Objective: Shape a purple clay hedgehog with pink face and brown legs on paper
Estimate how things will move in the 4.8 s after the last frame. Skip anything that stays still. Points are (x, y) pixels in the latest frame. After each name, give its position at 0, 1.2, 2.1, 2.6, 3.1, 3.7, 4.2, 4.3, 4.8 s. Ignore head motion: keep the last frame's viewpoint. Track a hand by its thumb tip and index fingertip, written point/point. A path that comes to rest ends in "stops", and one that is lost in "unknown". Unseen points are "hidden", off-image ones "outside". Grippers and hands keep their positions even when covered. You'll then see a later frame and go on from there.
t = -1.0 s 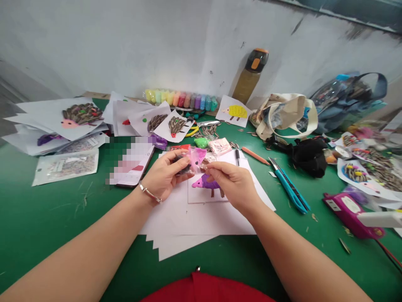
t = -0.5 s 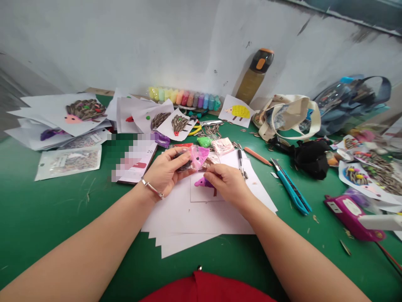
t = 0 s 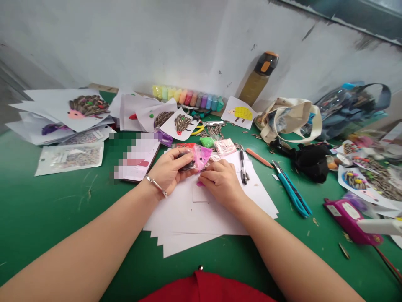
bright pink clay packet: (202, 156) (202, 157) (203, 157) (202, 157) (202, 157) (202, 155) (196, 149) (192, 148) (193, 146)
black clay packet: (187, 161) (186, 163) (187, 163) (187, 163) (187, 163) (186, 160) (184, 155) (181, 153) (180, 152)
left hand: (197, 154)/(195, 152) (198, 155)/(194, 154) (199, 155)/(195, 154) (199, 155)/(195, 153) (198, 155)/(195, 153) (196, 154)/(193, 152) (187, 152)/(186, 145) (186, 151)/(183, 144) (190, 155)/(184, 141)
right hand: (200, 178)/(200, 182) (211, 186)/(199, 188) (217, 184)/(201, 185) (214, 186)/(201, 188) (211, 189)/(200, 190) (217, 183)/(203, 185) (233, 167)/(220, 166) (239, 163)/(226, 162) (259, 156)/(246, 153)

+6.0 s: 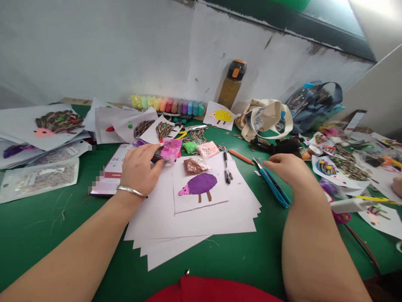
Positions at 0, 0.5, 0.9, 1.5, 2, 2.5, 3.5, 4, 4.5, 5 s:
black clay packet: (156, 157) (154, 154) (153, 160) (150, 170) stops
card with purple clay hedgehog: (201, 185) (201, 185) (201, 185) (201, 185) (201, 185) (201, 185) (200, 185) (199, 187) (195, 188) (185, 198)
left hand: (162, 158)/(161, 146) (163, 160)/(164, 148) (174, 169)/(179, 165) (181, 180)/(183, 182) (183, 186)/(183, 190) (182, 186)/(183, 190) (187, 192)/(185, 190) (184, 190)/(187, 189) (184, 191)/(186, 189) (181, 189)/(187, 189)
right hand: (264, 164)/(266, 164) (260, 173)/(265, 174) (260, 173)/(264, 172) (243, 158)/(240, 162) (235, 168)/(234, 175) (237, 176)/(235, 180) (219, 175)/(215, 180) (221, 178)/(212, 179) (202, 185)/(195, 188) (193, 191)/(187, 197)

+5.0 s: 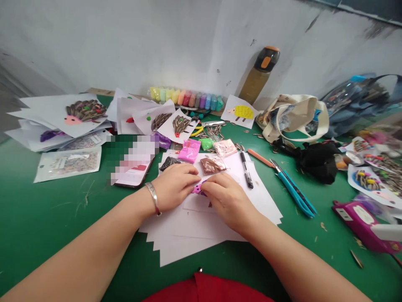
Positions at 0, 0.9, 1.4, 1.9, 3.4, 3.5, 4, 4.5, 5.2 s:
right hand: (209, 190)/(201, 195) (204, 189)/(200, 195) (204, 189)/(200, 195) (207, 188)/(201, 194) (205, 189)/(200, 196) (205, 189)/(201, 196) (203, 183)/(196, 186) (201, 185)/(195, 187) (220, 178)/(211, 181)

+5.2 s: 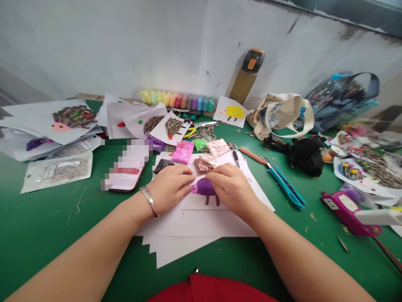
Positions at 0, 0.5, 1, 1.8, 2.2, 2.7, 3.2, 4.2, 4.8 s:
bright pink clay packet: (183, 152) (183, 152) (183, 152) (183, 152) (183, 152) (183, 152) (183, 152) (183, 152) (181, 143)
left hand: (193, 185)/(197, 184) (196, 186)/(198, 182) (195, 185)/(198, 179) (195, 183)/(197, 179) (196, 183)/(198, 179) (195, 183)/(197, 179) (195, 183)/(197, 178) (188, 176)/(195, 173) (196, 164)/(200, 157)
right hand: (213, 177)/(205, 181) (216, 177)/(208, 182) (217, 176)/(210, 182) (245, 156)/(234, 160) (232, 168)/(226, 175) (229, 173)/(225, 179) (228, 174)/(223, 179) (224, 165)/(216, 168) (233, 164)/(225, 163)

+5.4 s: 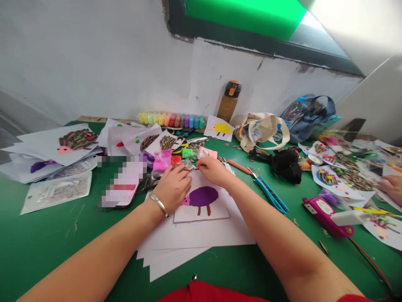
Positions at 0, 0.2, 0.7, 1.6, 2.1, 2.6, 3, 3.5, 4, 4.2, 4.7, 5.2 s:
pale pink clay packet: (208, 154) (209, 154) (209, 154) (205, 158) (172, 162) stops
green clay packet: (188, 154) (188, 154) (188, 154) (188, 154) (185, 151) (179, 156) stops
bunch of sunflower seeds: (197, 146) (197, 146) (197, 146) (197, 146) (197, 146) (197, 146) (198, 164) (206, 162) stops
single sunflower seed: hidden hidden hidden hidden hidden hidden hidden (211, 170) (209, 186) (211, 185) (198, 194) (194, 197)
right hand: (204, 166)/(198, 169) (207, 166)/(201, 169) (213, 186)/(208, 191) (206, 153)/(203, 157) (190, 151)/(187, 154) (202, 148)/(197, 150) (196, 157)/(189, 159) (215, 169)/(209, 168) (213, 187)/(209, 187) (215, 186)/(211, 186) (202, 194)/(198, 198) (197, 195)/(195, 198)

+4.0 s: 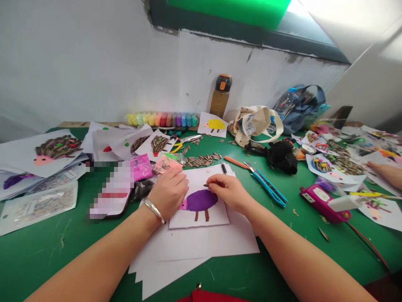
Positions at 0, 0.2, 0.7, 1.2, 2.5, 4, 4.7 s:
single sunflower seed: (206, 185) (208, 184) (195, 195) (191, 198) stops
left hand: (188, 186)/(189, 186) (190, 187)/(189, 189) (190, 187)/(189, 189) (189, 186)/(191, 189) (190, 195)/(192, 193) stops
right hand: (210, 187)/(206, 187) (212, 185)/(208, 185) (199, 194)/(195, 200) (194, 196)/(192, 199) (194, 195)/(192, 200) (217, 162)/(211, 165) (206, 183)/(202, 187)

